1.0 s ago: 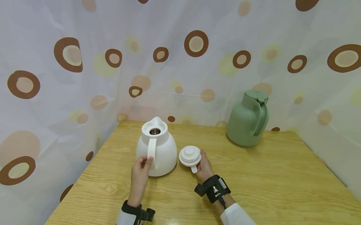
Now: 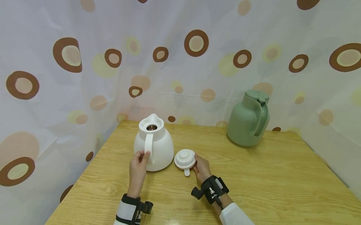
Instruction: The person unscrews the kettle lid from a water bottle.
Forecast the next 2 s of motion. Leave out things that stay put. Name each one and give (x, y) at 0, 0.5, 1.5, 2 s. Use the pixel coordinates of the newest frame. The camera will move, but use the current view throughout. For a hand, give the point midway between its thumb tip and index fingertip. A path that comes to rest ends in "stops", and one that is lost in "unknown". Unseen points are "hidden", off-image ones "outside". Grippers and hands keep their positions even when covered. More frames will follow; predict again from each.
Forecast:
right hand: (198, 152) (199, 152) (199, 150) (250, 132)

